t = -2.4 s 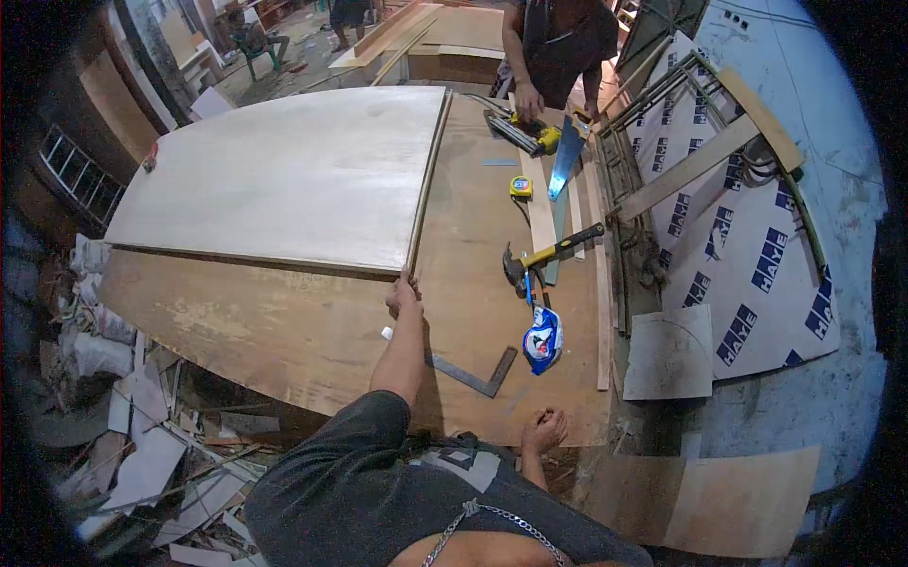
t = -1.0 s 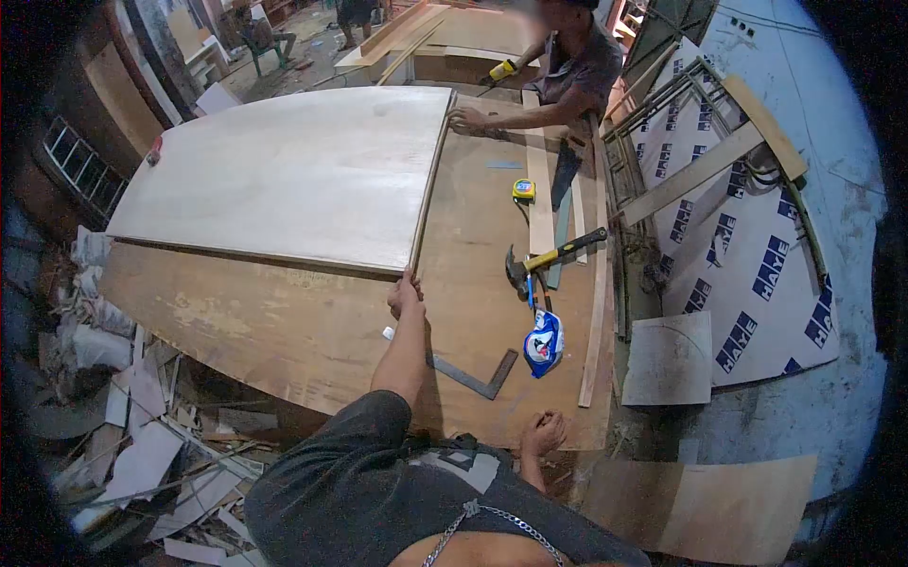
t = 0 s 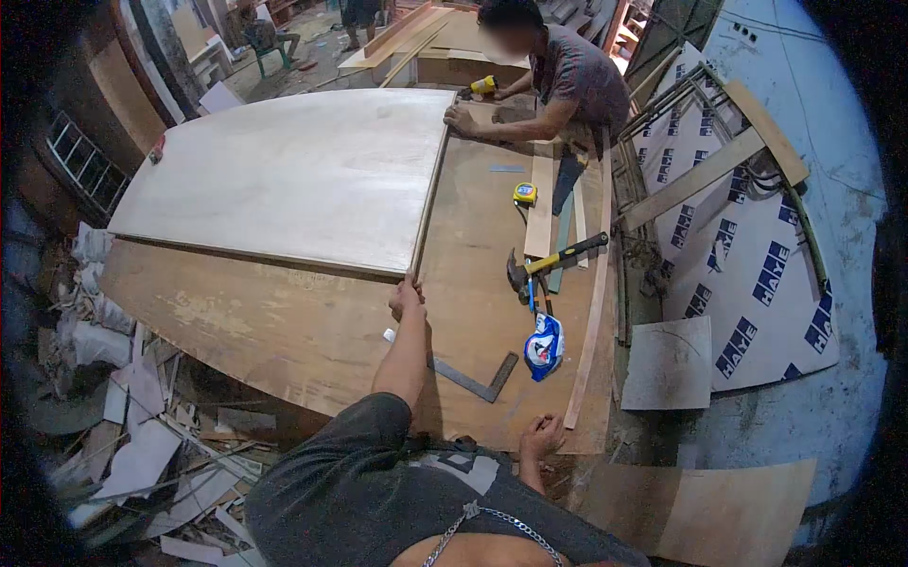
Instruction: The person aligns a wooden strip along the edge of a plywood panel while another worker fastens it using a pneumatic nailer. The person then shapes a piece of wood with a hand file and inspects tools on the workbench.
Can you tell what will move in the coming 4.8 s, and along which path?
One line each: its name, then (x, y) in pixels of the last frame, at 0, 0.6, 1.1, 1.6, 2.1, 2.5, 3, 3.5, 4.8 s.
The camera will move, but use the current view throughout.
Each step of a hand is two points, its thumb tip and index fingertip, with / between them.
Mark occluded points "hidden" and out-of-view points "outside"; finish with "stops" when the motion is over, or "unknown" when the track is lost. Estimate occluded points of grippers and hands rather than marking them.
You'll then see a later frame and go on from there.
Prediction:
right hand: (540, 413)/(549, 414) (541, 414)/(549, 414) (541, 414)/(549, 414) (542, 414)/(548, 415) (538, 422)/(544, 423) (538, 423)/(544, 423) (554, 426)/(570, 425) (547, 427)/(561, 424) (547, 425)/(557, 424)

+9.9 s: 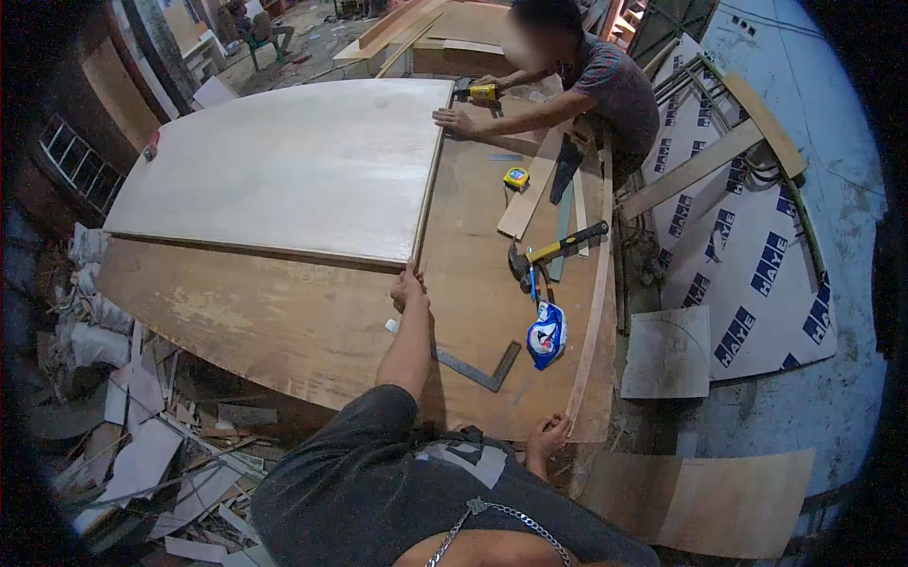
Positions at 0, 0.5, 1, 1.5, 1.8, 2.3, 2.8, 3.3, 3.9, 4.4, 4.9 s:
long narrow wooden strip: (602, 274) (602, 274) (602, 274) (602, 274) (602, 274) (602, 274) (602, 310) (601, 315) (562, 411) (577, 456) (647, 477)
left hand: (410, 254)/(414, 266) (411, 254)/(414, 266) (410, 255)/(414, 268) (411, 254)/(414, 268) (411, 254)/(412, 270) (399, 259)/(410, 264) (359, 300)/(367, 299) (373, 349)/(374, 350) (380, 361)/(384, 358) (534, 485)/(536, 479) (634, 482)/(626, 478)
right hand: (549, 415)/(558, 413) (549, 415)/(558, 412) (548, 416)/(557, 413) (549, 416)/(556, 413) (549, 416)/(556, 413) (546, 415)/(554, 413) (561, 421)/(580, 423) (558, 433)/(586, 429) (475, 533)/(485, 529) outside/(499, 566) outside

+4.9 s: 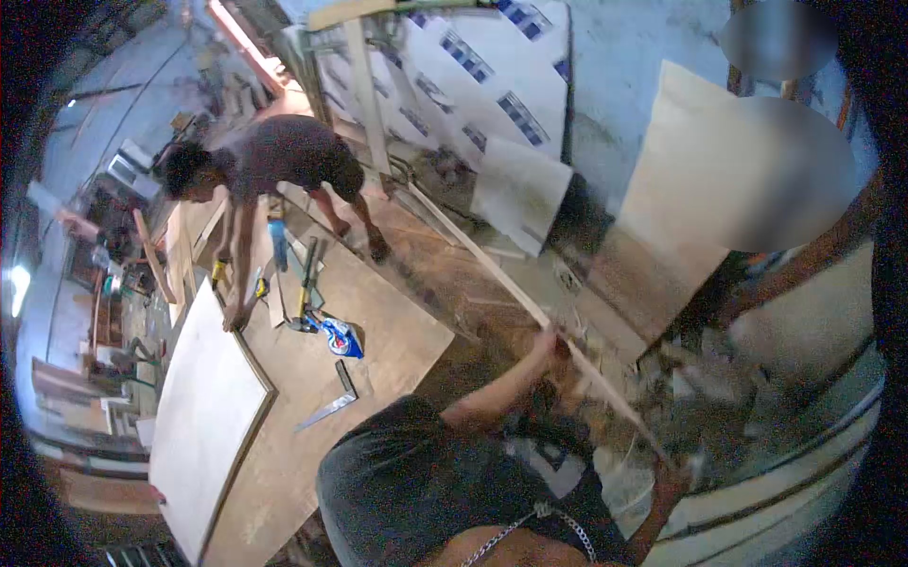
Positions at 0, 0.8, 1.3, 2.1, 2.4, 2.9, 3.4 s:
long narrow wooden strip: (532, 309) (599, 120) (571, 57) (564, 76) (559, 80) (553, 92) (549, 91)
left hand: (550, 316)/(551, 318) (573, 180)/(586, 199) (409, 252)/(408, 253) (485, 234)/(482, 243) (482, 241)/(478, 253) (505, 300)/(504, 309) (465, 281)/(468, 289)
right hand: (653, 452)/(674, 447) (653, 119)/(667, 123) (603, 56)/(607, 55) (565, 46)/(579, 39) (553, 51)/(564, 42) (558, 63)/(570, 52) (558, 72)/(566, 64)

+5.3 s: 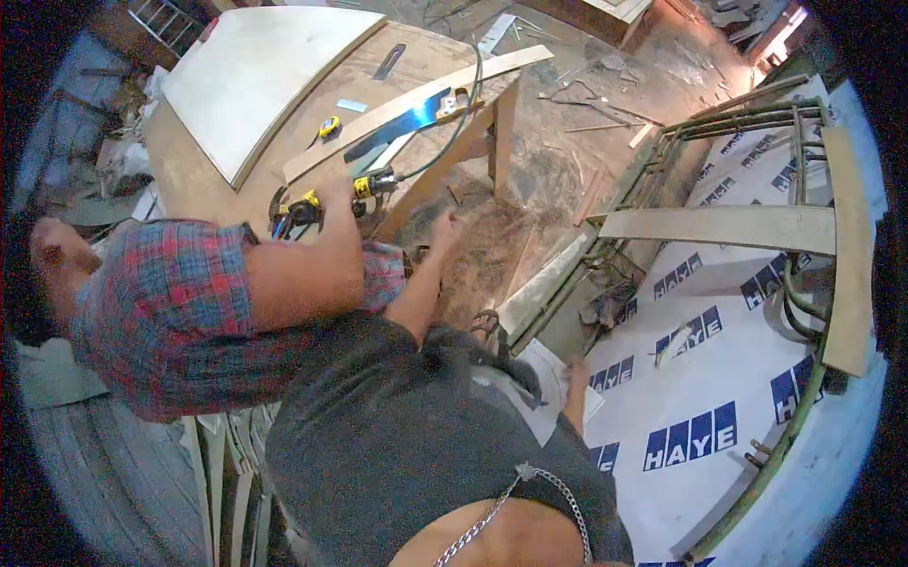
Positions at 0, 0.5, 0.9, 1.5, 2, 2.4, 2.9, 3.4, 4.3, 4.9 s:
wide plywood strip with one white face: (411, 102) (411, 102) (411, 102) (425, 120) (415, 125) (447, 95) (466, 86) (478, 102) (357, 197) (533, 476)
short pale wooden strip: (389, 153) (389, 153) (389, 153) (389, 153) (389, 153) (394, 180) (429, 192) (540, 200) (528, 246) hidden
left hand: (464, 214)/(457, 209) (458, 160)/(440, 150) (435, 131)/(410, 125) (428, 127)/(387, 135) (423, 129)/(393, 134) (411, 138)/(397, 142) (431, 138)/(407, 148) (512, 183)/(500, 193) (546, 283)/(514, 276) (564, 432)/(543, 452)
right hand: (572, 351)/(572, 353) (583, 324)/(586, 326) (634, 218)/(637, 222) (525, 67)/(520, 45) (518, 54)/(505, 39) (535, 15)/(516, 5) (555, 9)/(544, 7) (581, 39)/(575, 45) (542, 115)/(518, 111) (532, 274)/(498, 286)

